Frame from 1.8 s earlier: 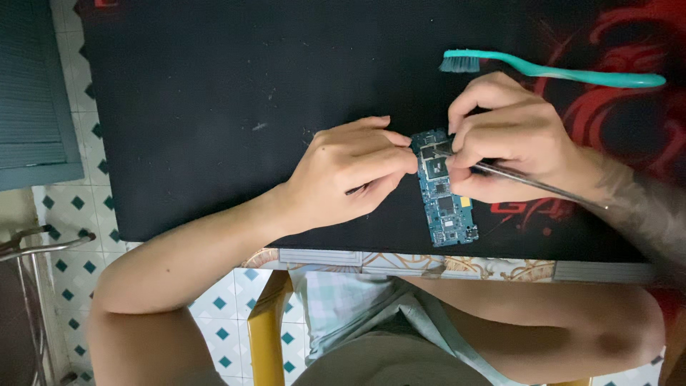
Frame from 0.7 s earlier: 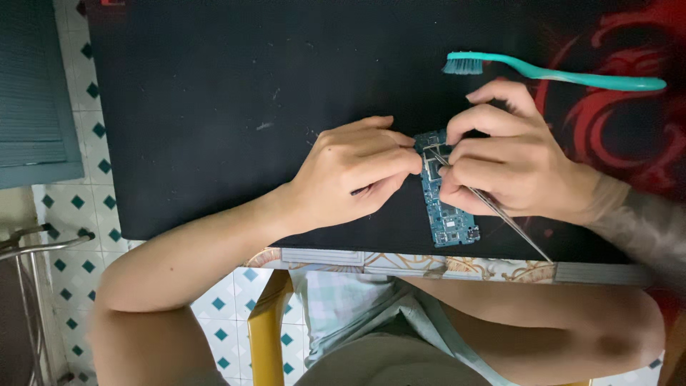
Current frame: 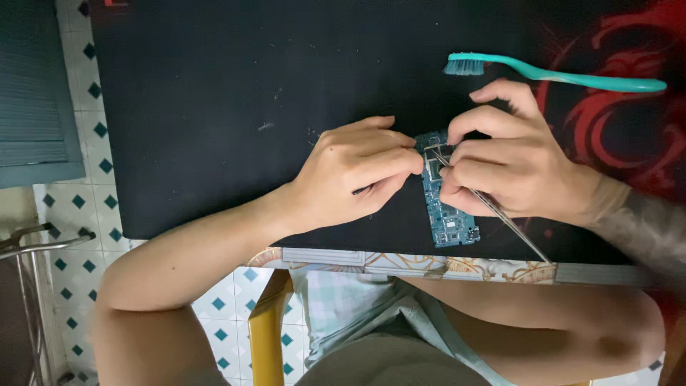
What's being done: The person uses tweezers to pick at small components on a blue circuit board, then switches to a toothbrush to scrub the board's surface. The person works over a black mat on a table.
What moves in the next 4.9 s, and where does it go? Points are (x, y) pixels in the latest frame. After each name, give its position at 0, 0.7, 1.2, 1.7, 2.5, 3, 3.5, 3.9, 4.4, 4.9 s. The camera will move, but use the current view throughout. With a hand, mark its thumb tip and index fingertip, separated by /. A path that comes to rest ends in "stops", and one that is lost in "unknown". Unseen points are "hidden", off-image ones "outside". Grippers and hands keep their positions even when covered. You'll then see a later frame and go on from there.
silver perforated tweezers: (493, 208) (502, 201) (495, 206) (493, 207) (501, 201) (508, 196) (496, 203) (504, 195) (505, 178) (506, 177)
right hand: (444, 156)/(472, 182) (451, 152)/(473, 179) (446, 153)/(470, 179) (447, 155)/(468, 183) (443, 161)/(459, 178) (448, 156)/(451, 165) (437, 155)/(446, 170) (445, 156)/(457, 170) (436, 160)/(457, 168) (434, 160)/(462, 175)

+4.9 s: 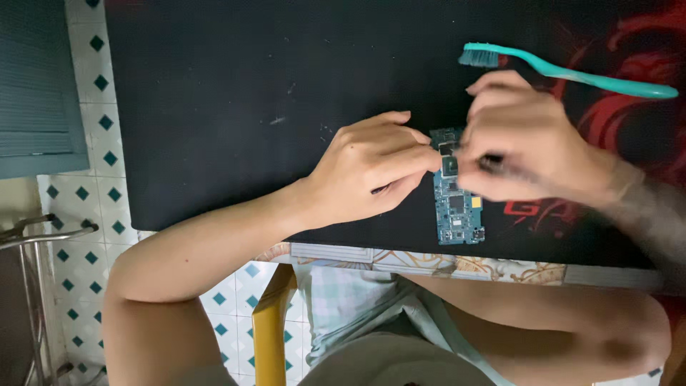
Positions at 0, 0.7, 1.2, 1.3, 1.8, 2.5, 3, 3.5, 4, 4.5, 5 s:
silver perforated tweezers: (522, 177) (523, 195) (503, 207) (515, 201) (519, 195) (540, 170) (521, 199) (518, 199) (516, 201) (509, 208) (508, 210)
right hand: (448, 158)/(477, 173) (456, 150)/(482, 171) (455, 153)/(481, 180) (452, 153)/(476, 170) (453, 149)/(478, 169) (459, 146)/(481, 161) (457, 154)/(484, 173) (458, 152)/(485, 171) (458, 153)/(486, 172) (461, 152)/(487, 173) (464, 154)/(487, 172)

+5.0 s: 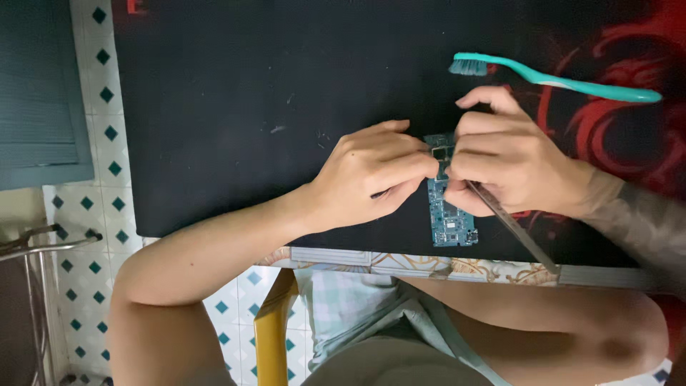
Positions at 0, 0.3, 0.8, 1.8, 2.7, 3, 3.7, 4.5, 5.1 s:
silver perforated tweezers: (498, 211) (500, 211) (501, 208) (499, 213) (519, 201) (579, 121) (561, 140) (556, 136) (567, 141)
black ESD tweezers: (389, 190) (388, 190) (389, 189) (388, 189) (386, 189) (399, 170) (410, 175) stops
blue circuit board: (449, 191) (452, 192) (456, 192) (456, 193) (456, 192) (461, 192) stops
left hand: (425, 160)/(430, 174) (427, 161)/(431, 175) (428, 161)/(433, 175) (428, 161)/(432, 174) (427, 162)/(431, 176) (435, 151)/(440, 159) (448, 155)/(449, 170) (446, 162)/(444, 171) (445, 168)/(444, 175)
right hand: (456, 159)/(477, 175) (455, 157)/(479, 174) (458, 157)/(481, 175) (459, 158)/(482, 176) (458, 161)/(480, 176) (474, 139)/(502, 141) (472, 161)/(502, 157) (469, 161)/(500, 157) (475, 165)/(506, 163)

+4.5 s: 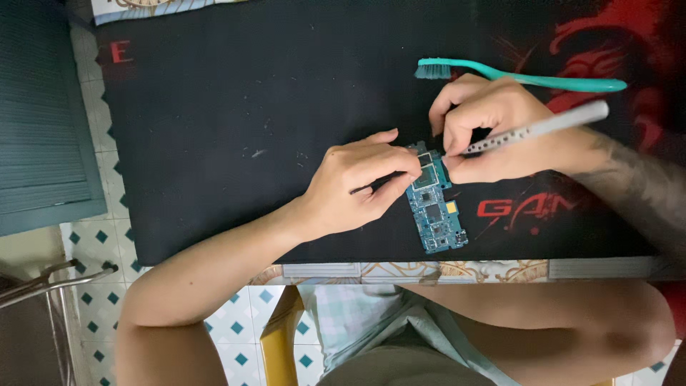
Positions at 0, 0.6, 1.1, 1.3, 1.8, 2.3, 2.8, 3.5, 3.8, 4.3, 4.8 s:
silver perforated tweezers: (519, 134) (529, 138) (490, 210) (488, 216) (514, 193) (514, 104) (507, 105) (519, 137) (535, 113) (537, 132) (523, 154)
black ESD tweezers: (381, 181) (379, 181) (379, 181) (379, 181) (379, 182) (377, 190) (380, 186) (375, 182) (381, 189) (393, 201) (392, 196)
left hand: (413, 169)/(412, 178) (414, 175)/(413, 182) (411, 171)/(410, 182) (412, 172)/(411, 181) (411, 173)/(410, 183) (417, 187)/(414, 183) (413, 186)/(415, 178) (407, 180)/(412, 175) (416, 189)/(419, 186) (422, 199)/(423, 202) (420, 190)/(424, 197)
right hand: (441, 165)/(468, 159) (447, 168)/(473, 165) (431, 172)/(464, 182) (430, 175)/(465, 186) (439, 193)/(471, 189) (437, 119)/(450, 106) (432, 126)/(440, 112) (439, 142)/(469, 149) (442, 108)/(443, 105) (459, 185)/(488, 173) (456, 198)/(478, 190)

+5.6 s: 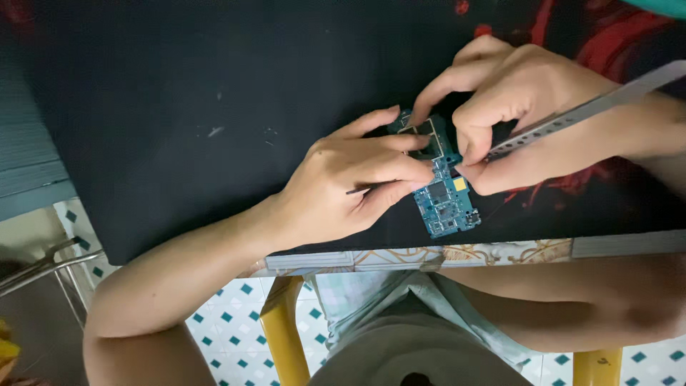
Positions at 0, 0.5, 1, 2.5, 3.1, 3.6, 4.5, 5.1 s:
silver perforated tweezers: (563, 121) (557, 133) (544, 143) (423, 132) stops
black ESD tweezers: (381, 184) (380, 164) (380, 165) (402, 150) (387, 84) stops
turquoise toothbrush: (656, 4) hidden hidden (529, 60) (506, 113) (490, 127) (481, 122) (472, 145)
blue circuit board: (436, 174) (438, 173) (437, 175) (431, 216) (430, 217) (422, 200) (423, 193) (421, 190)
left hand: (418, 174)/(423, 181) (414, 172)/(426, 172) (415, 175)/(427, 173) (395, 157)/(402, 142) (430, 244)/(422, 216) (426, 226)/(428, 158) (433, 217)/(429, 146) (435, 218)/(430, 144)
right hand: (465, 175)/(497, 169) (459, 167)/(504, 165) (453, 166)/(506, 165) (503, 63)/(503, 64) (469, 145)/(466, 140) (428, 164)/(486, 160) (442, 116)/(509, 139) (440, 131)/(483, 146)

